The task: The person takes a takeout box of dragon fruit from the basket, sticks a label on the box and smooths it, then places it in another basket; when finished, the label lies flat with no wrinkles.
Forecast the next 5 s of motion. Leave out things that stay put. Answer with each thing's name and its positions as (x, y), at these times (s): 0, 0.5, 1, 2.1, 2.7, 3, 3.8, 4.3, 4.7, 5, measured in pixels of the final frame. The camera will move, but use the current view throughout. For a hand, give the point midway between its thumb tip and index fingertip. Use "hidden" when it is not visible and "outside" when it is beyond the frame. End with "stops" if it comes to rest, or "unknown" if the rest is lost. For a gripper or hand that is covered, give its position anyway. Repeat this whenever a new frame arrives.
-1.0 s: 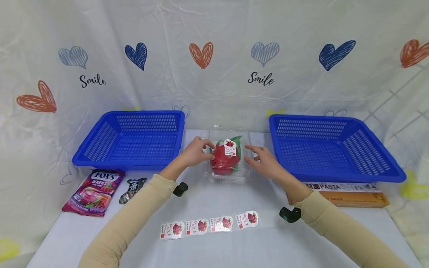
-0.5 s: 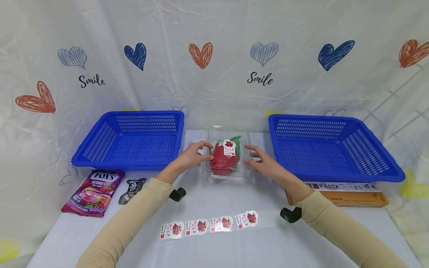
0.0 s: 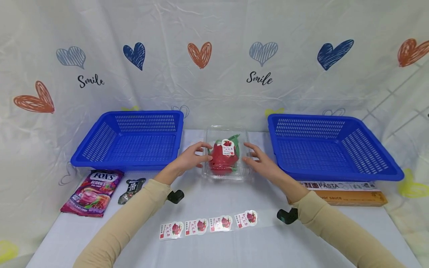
clear plastic takeout box of dragon fruit: (226, 155) (225, 154) (225, 152) (240, 134) (263, 110) (273, 108) (326, 125) (331, 138) (325, 144) (324, 145)
left hand: (218, 153) (216, 154) (215, 154) (217, 134) (270, 154) (283, 149) (287, 149) stops
right hand: (250, 151) (248, 148) (247, 148) (266, 128) (296, 105) (306, 104) (361, 119) (364, 135) (356, 139) unknown

